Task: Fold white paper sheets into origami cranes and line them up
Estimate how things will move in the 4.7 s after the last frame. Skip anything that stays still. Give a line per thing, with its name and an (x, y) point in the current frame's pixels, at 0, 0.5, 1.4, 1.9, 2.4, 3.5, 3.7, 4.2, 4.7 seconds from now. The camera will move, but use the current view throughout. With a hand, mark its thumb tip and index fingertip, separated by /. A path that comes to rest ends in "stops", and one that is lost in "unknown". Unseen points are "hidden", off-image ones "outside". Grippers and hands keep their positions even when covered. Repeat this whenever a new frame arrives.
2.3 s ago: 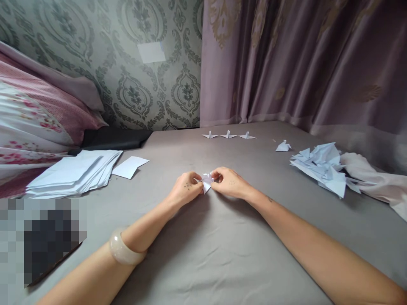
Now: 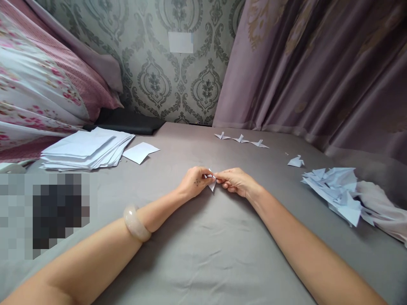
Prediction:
white origami crane: (212, 182) (213, 182) (202, 170) (201, 170) (200, 135) (206, 133) stops
left hand: (215, 179)/(215, 180) (216, 178)/(214, 179) (204, 169)/(202, 166) (197, 171)/(195, 170) (198, 135)/(196, 136) (206, 133)/(202, 134) (208, 134)/(202, 135) (177, 127)/(174, 128) (130, 143)/(128, 142)
right hand: (213, 176)/(218, 179) (216, 178)/(220, 179) (220, 174)/(221, 176) (230, 170)/(228, 173) stops

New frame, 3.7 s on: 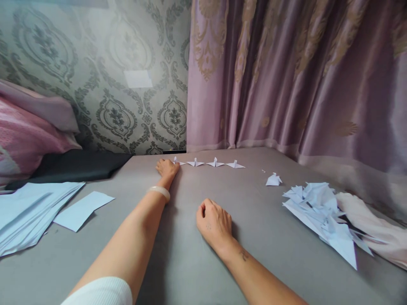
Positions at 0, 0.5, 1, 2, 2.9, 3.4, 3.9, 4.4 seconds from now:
creased white paper square: (83, 210) (83, 210) (83, 210) (139, 208) (152, 255) (160, 248) (163, 248) (170, 237)
left hand: (178, 163)/(173, 165) (134, 165)/(133, 167) (57, 204)/(59, 200) (112, 211)/(117, 210) (147, 248)/(155, 234) (142, 233)/(142, 239) (142, 259)/(156, 240) (145, 246)/(153, 240)
right hand: (204, 208)/(202, 211) (204, 209)/(202, 211) (201, 210)/(200, 213) (188, 203)/(190, 207) (155, 249)/(155, 238) (163, 241)/(165, 235) (164, 238)/(165, 232) (179, 238)/(173, 240)

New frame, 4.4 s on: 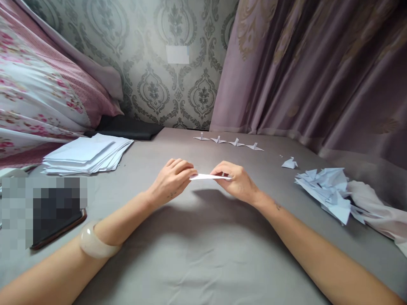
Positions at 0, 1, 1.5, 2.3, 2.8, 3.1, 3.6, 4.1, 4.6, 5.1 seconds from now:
left hand: (195, 177)/(197, 178) (197, 183)/(190, 189) (195, 188)/(202, 191) (185, 192)/(188, 196) (212, 193)/(209, 185) (210, 175)/(207, 180) (209, 182)/(210, 181) (208, 186)/(205, 190) (206, 186)/(204, 186) (204, 195)/(208, 197)
right hand: (217, 177)/(212, 179) (218, 185)/(224, 192) (219, 187)/(210, 186) (230, 189)/(220, 194) (233, 183)/(225, 184) (234, 181)/(227, 178) (222, 192)/(214, 183) (218, 186)/(218, 192) (217, 186)/(221, 189) (219, 193)/(210, 193)

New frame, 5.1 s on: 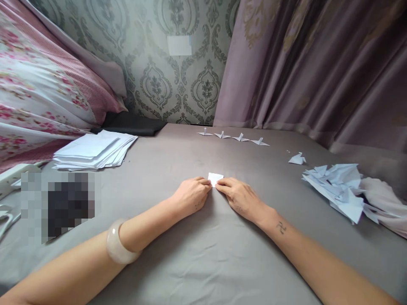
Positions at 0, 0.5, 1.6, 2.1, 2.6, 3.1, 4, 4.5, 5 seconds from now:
creased white paper square: (215, 180) (215, 182) (215, 180) (217, 169) (218, 170) (217, 171) (214, 174) stops
left hand: (207, 191)/(211, 193) (206, 190)/(207, 193) (203, 186)/(207, 178) (210, 169)/(215, 169) (212, 171)/(216, 165) (215, 175)/(214, 176) (208, 174)/(207, 178) (207, 176)/(204, 176) (205, 176)/(206, 178)
right hand: (223, 190)/(214, 189) (227, 188)/(219, 192) (232, 182)/(226, 175) (224, 176)/(220, 175) (228, 171)/(226, 165) (227, 177)/(218, 171) (221, 174)/(222, 179) (220, 175)/(224, 179) (225, 177)/(225, 178)

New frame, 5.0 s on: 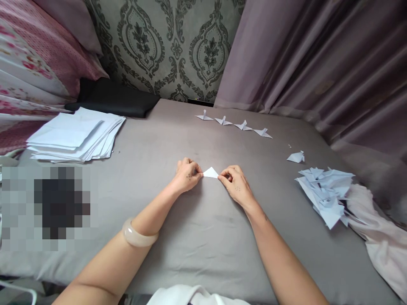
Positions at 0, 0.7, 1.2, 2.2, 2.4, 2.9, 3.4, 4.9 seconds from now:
left hand: (201, 174)/(202, 175) (208, 175)/(206, 176) (215, 176)/(214, 172) (211, 175)/(211, 171) (209, 171)/(210, 169) (207, 170)/(211, 165) (209, 172)/(213, 169) (211, 177)/(214, 160)
right hand: (221, 177)/(221, 177) (227, 179)/(221, 173) (227, 178)/(220, 173) (222, 174)/(221, 176) (220, 173)/(219, 176) (220, 175)/(217, 176) (219, 180)/(218, 180) (214, 182)/(222, 164)

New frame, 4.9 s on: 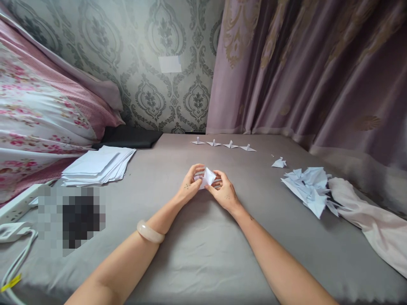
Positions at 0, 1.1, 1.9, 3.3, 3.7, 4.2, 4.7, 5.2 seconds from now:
left hand: (204, 181)/(205, 168) (201, 176)/(199, 172) (195, 188)/(200, 180) (206, 184)/(204, 183) (207, 185)/(203, 183) (198, 181)/(200, 184) (199, 177)/(200, 176) (202, 181)/(205, 182)
right hand: (207, 186)/(213, 172) (212, 177)/(210, 177) (217, 190)/(211, 186) (216, 185)/(217, 186) (215, 188)/(208, 191) (215, 188)/(206, 187) stops

